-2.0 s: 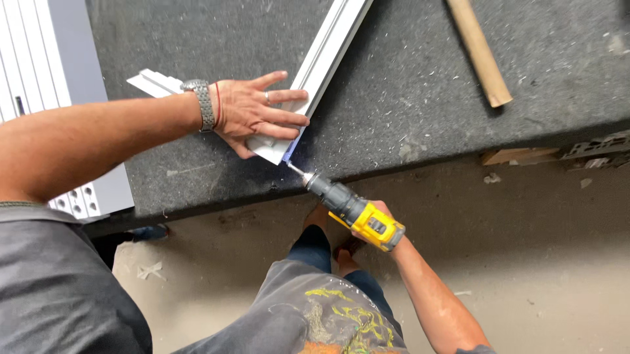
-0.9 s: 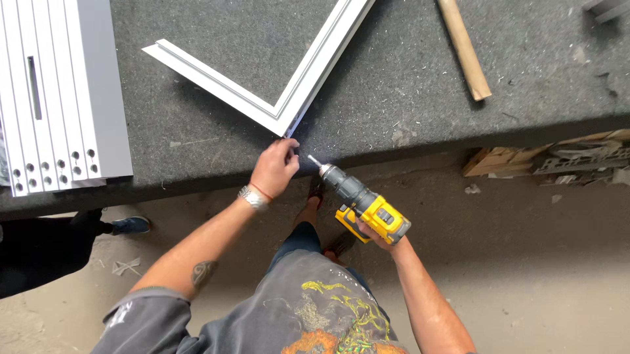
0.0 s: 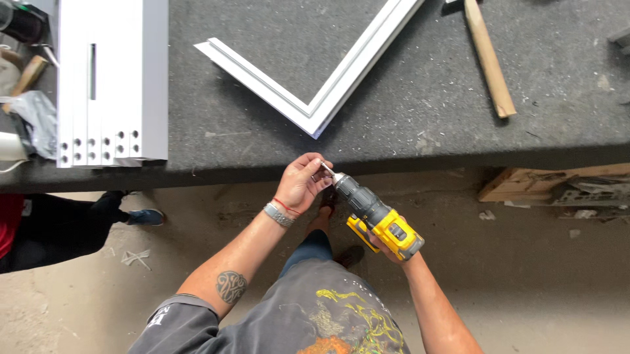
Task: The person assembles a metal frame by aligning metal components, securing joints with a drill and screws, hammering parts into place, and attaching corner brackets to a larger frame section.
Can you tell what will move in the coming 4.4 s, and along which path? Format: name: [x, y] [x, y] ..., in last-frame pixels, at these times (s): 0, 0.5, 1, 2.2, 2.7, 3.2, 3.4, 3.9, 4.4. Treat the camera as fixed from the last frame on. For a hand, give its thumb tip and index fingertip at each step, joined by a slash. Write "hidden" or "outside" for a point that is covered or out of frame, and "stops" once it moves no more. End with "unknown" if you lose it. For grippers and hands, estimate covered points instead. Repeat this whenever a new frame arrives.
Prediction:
yellow cordless drill: [378, 218] [374, 212] [377, 207] [371, 196] [375, 200] [368, 193] [366, 192] [369, 185] [369, 197]
white three-sided metal frame: [362, 57] [362, 57] [362, 57] [364, 56] [365, 63] [360, 65] [359, 62] [351, 73] [364, 64]
left hand: [318, 161]/[322, 159] [322, 155]/[330, 152] [326, 151]/[336, 145] [333, 92]/[318, 90] [314, 112]/[337, 98] [312, 111]/[325, 99] [311, 111]/[324, 99] [309, 111]/[320, 97] [310, 120]/[325, 110]
right hand: [372, 238]/[377, 237] [369, 238]/[373, 239] [358, 217]/[362, 221] [355, 204]/[357, 209] [361, 210]/[363, 215] [363, 207]/[366, 207] [372, 218]/[374, 216] [363, 213]/[364, 205] [364, 210]/[367, 196]

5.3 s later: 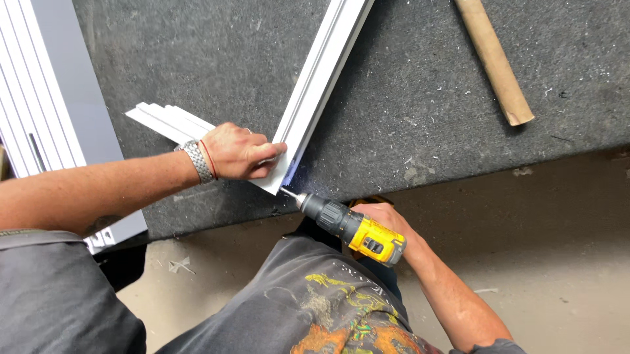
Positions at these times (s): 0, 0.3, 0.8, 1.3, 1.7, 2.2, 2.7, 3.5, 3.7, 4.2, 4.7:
yellow cordless drill: [354, 229] [349, 230] [467, 279] outside outside outside outside outside stops
white three-sided metal frame: [320, 74] [317, 83] [326, 35] [329, 25] [331, 11] [335, 12] [252, 29] [256, 33] stops
left hand: [269, 165]/[286, 148] [267, 165]/[282, 148] [268, 151]/[266, 122] [319, 98]/[288, 61] [315, 90]/[284, 73] [330, 74]/[298, 79] [251, 82]/[232, 50] [339, 163]/[342, 137] [306, 161]/[313, 140] [309, 201]/[295, 194] [420, 195]/[410, 177]
right hand: [351, 246]/[347, 218] [348, 247]/[343, 217] [447, 246]/[466, 216] [610, 10]/outside outside [568, 2]/outside [578, 3]/outside outside outside outside outside

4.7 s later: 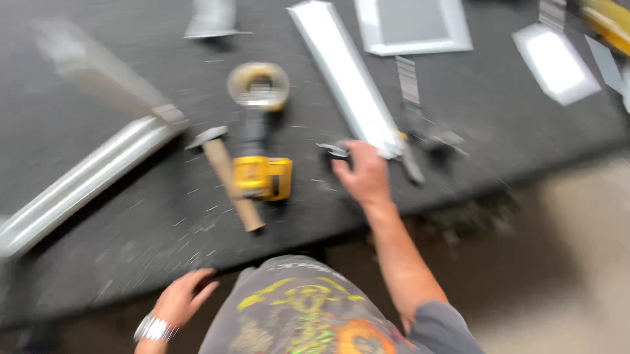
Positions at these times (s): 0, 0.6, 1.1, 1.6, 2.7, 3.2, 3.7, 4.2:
metal corner bracket: [335, 150] [331, 161] [322, 165] [322, 165] [322, 165] [322, 165] [331, 162] [344, 184]
metal corner bracket: [445, 144] [445, 144] [445, 144] [445, 144] [429, 174] [405, 236] [451, 156] [460, 160]
left hand: [214, 286]/[213, 272] [217, 259]/[219, 247] [301, 238]/[309, 220] [349, 188]/[347, 173] [411, 181]/[415, 168] [391, 231]/[386, 229] [331, 165]/[326, 154] [341, 183]/[349, 187]
right hand: [339, 162]/[340, 146] [338, 161]/[337, 160] [336, 177]/[346, 173] [438, 159]/[467, 143] [432, 180]/[433, 184] [414, 227]/[406, 227] [454, 149]/[466, 149] [389, 194]/[386, 178]

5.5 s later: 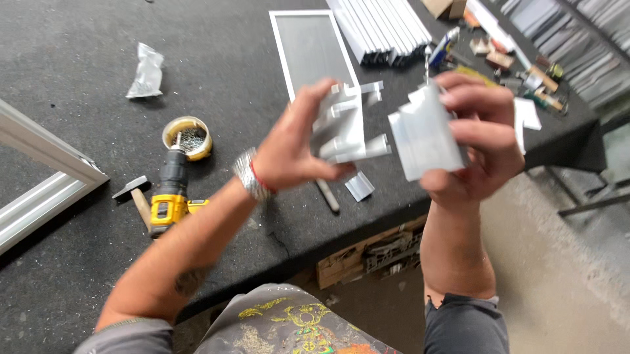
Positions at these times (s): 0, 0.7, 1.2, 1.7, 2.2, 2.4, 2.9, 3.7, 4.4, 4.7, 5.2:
short white metal profile: [345, 123] [309, 158] [304, 162] [299, 160] [293, 157] [291, 154] [263, 165] [220, 159] [292, 130] [262, 168] [261, 175]
metal corner bracket: [425, 133] [352, 133] [354, 131] [352, 116] [339, 118] [331, 123] [281, 125] [210, 115] [270, 99] [285, 94] [286, 103]
metal corner bracket: [359, 186] [359, 186] [359, 186] [359, 186] [359, 186] [359, 186] [359, 186] [359, 186] [373, 192] [358, 206] [318, 226]
left hand: [347, 169]/[335, 83] [316, 217]/[287, 119] [324, 207]/[277, 111] [314, 205]/[285, 119] [305, 204]/[272, 118] [304, 201]/[271, 116] [261, 194]/[258, 117] [231, 175]/[223, 149] [299, 168]/[271, 130] [277, 179]/[256, 154] [318, 231]/[322, 206]
right hand: [431, 187]/[449, 128] [307, 200]/[318, 134] [312, 200]/[318, 136] [301, 147]/[299, 126] [275, 164]/[292, 131] [289, 161]/[278, 138] [254, 154]/[240, 134] [349, 127]/[359, 101] [372, 195]/[374, 191] [360, 213]/[367, 214] [323, 239]/[327, 224]

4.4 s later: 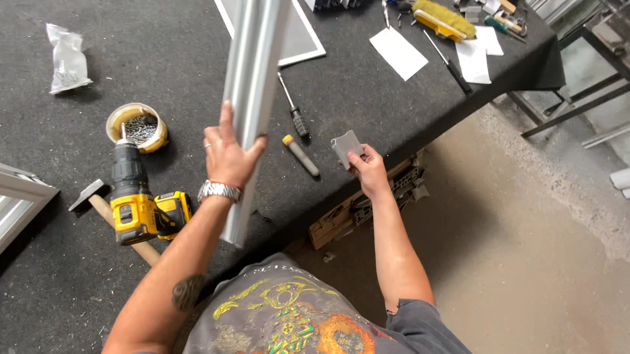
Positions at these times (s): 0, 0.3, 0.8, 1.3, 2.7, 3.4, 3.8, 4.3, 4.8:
short white metal profile: [250, 98] [228, 146] [228, 154] stops
metal corner bracket: [217, 68] [235, 60] [239, 70] stops
metal corner bracket: [348, 148] [333, 166] [298, 195] [281, 203] [273, 249] [382, 175] [406, 84] [416, 54] [416, 54]
metal corner bracket: hidden hidden hidden hidden hidden [471, 15] [471, 15] [471, 15] [496, 17]
left hand: [266, 138]/[226, 102] [247, 154]/[218, 133] [298, 199]/[297, 173] [260, 211]/[284, 193] [268, 248]/[277, 240] [360, 154]/[354, 141] [391, 99]/[382, 81] [388, 107]/[374, 90] [394, 100]/[378, 84]
right hand: [347, 152]/[348, 148] [338, 172]/[345, 172] [305, 206]/[307, 190] [281, 212]/[293, 208] [264, 260]/[288, 258] [386, 177]/[386, 177] [416, 79]/[413, 84] [473, 21]/[477, 4] [494, 30]/[497, 25]

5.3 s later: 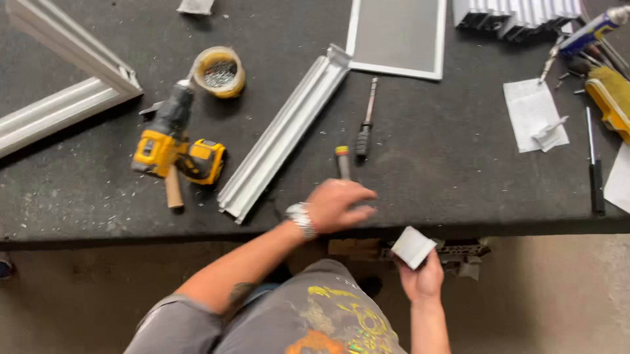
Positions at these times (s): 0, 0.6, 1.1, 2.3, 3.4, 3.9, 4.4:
short white metal profile: [283, 136] [293, 127] [331, 145] [249, 259] [288, 144] [352, 166] [387, 237]
metal corner bracket: [339, 55] [346, 44] hidden hidden hidden [307, 152] [318, 152]
metal corner bracket: [413, 247] [315, 246] [387, 304] [311, 318] [297, 204] [334, 310] outside
left hand: [371, 211]/[374, 199] [296, 146]/[284, 113] [312, 123]/[330, 130] [263, 301]/[302, 205] [263, 122]/[282, 71] [387, 200]/[358, 109] [439, 317]/[457, 221]
right hand: [428, 244]/[420, 236] [339, 237]/[321, 229] [372, 330]/[389, 283] [275, 321]/[322, 288] [289, 205]/[331, 162] [319, 331]/[355, 240] outside/[581, 319]

